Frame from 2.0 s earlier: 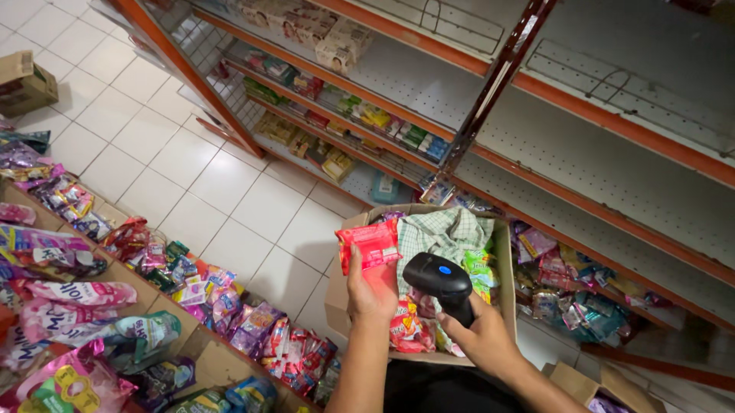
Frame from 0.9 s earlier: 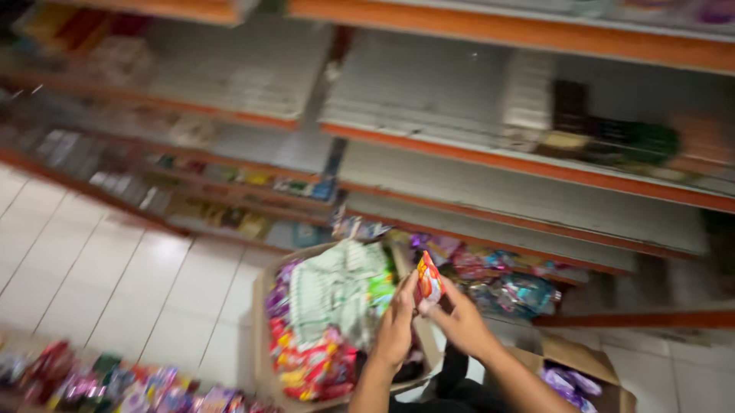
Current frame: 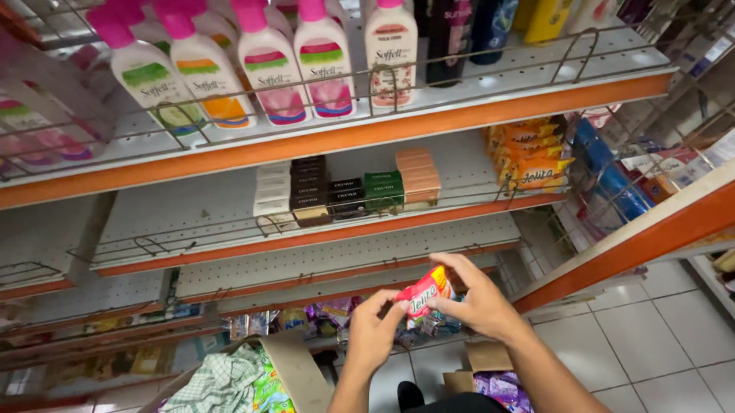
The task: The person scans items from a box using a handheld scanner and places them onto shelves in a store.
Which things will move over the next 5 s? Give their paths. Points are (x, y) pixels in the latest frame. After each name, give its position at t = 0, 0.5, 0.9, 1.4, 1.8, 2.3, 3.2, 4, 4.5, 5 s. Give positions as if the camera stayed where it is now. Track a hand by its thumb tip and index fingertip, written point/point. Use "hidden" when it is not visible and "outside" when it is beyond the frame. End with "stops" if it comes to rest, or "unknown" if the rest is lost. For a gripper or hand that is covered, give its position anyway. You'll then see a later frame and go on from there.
red Jelita soap packet: (424, 294) (440, 233) (460, 147) hidden hidden hidden (445, 146) (503, 156) (463, 95) hidden
left hand: (406, 306)/(408, 299) (410, 275)/(406, 259) (381, 320)/(377, 307) (362, 364)/(357, 354) (350, 387)/(348, 377) (391, 345)/(391, 336) (426, 250)/(429, 241) (480, 162)/(479, 147) (453, 75)/(446, 69) (447, 69)/(437, 66)
right hand: (433, 307)/(434, 260) (457, 240)/(449, 219) (450, 117)/(459, 93) (438, 133)/(452, 108) (437, 127)/(452, 100) (437, 131)/(457, 102) (445, 144)/(460, 136) (554, 150)/(547, 139) (578, 224)/(569, 218) (556, 263)/(547, 257)

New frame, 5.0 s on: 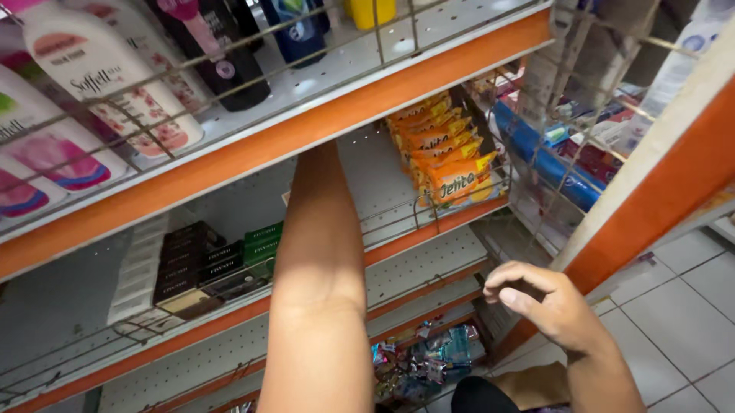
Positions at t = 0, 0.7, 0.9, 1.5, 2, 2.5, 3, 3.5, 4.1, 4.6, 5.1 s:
stack of peach soap boxes: (340, 216) (340, 216) (340, 216) (340, 216) (333, 212) (331, 216) (330, 211) (292, 210) (185, 265) (187, 267) (185, 272)
left hand: (331, 90)/(322, 90) (327, 83)/(317, 87) (329, 81)/(319, 86) (322, 66)/(307, 73) (320, 183)/(307, 187) (301, 205)/(309, 187) (263, 260)/(252, 239) (197, 368)/(194, 352) (95, 357)/(107, 339) (100, 283)/(146, 270) (126, 300)/(137, 278)
right hand: (503, 295)/(492, 287) (494, 309)/(482, 301) (492, 312)/(481, 304) (494, 312)/(483, 303) (351, 225)/(347, 186) (333, 226)/(330, 181) (323, 234)/(321, 190) (276, 228)/(283, 189) (146, 290)/(140, 250) (137, 306)/(139, 260) (149, 317)/(145, 266)

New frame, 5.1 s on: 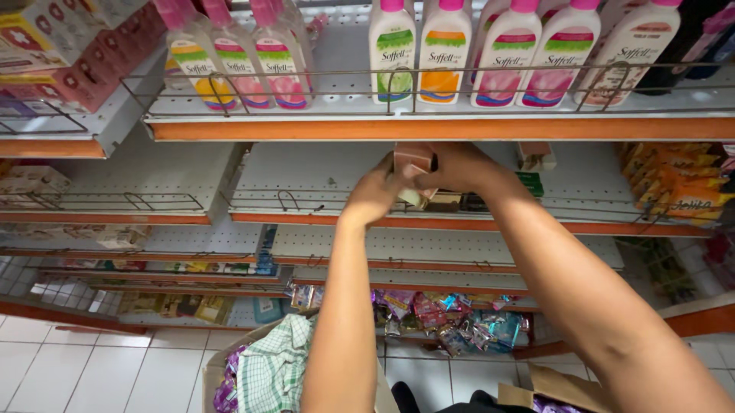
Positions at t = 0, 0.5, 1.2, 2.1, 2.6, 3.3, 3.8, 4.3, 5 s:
stack of black soap boxes: (472, 202) (472, 202) (472, 202) (472, 202) (472, 202) (472, 202) (472, 202) (477, 188) (469, 155)
left hand: (405, 167)/(399, 154) (409, 197)/(388, 154) (404, 177)/(390, 152) (410, 182)/(386, 142) (410, 185)/(384, 146) (417, 190)/(395, 140) stops
right hand: (415, 188)/(414, 149) (414, 194)/(405, 140) (406, 181)/(407, 129) (524, 119)/(535, 101) (530, 138)/(536, 118) (418, 133)/(417, 117) (459, 165)/(460, 137) (485, 203)/(470, 172) (475, 163)/(481, 126)

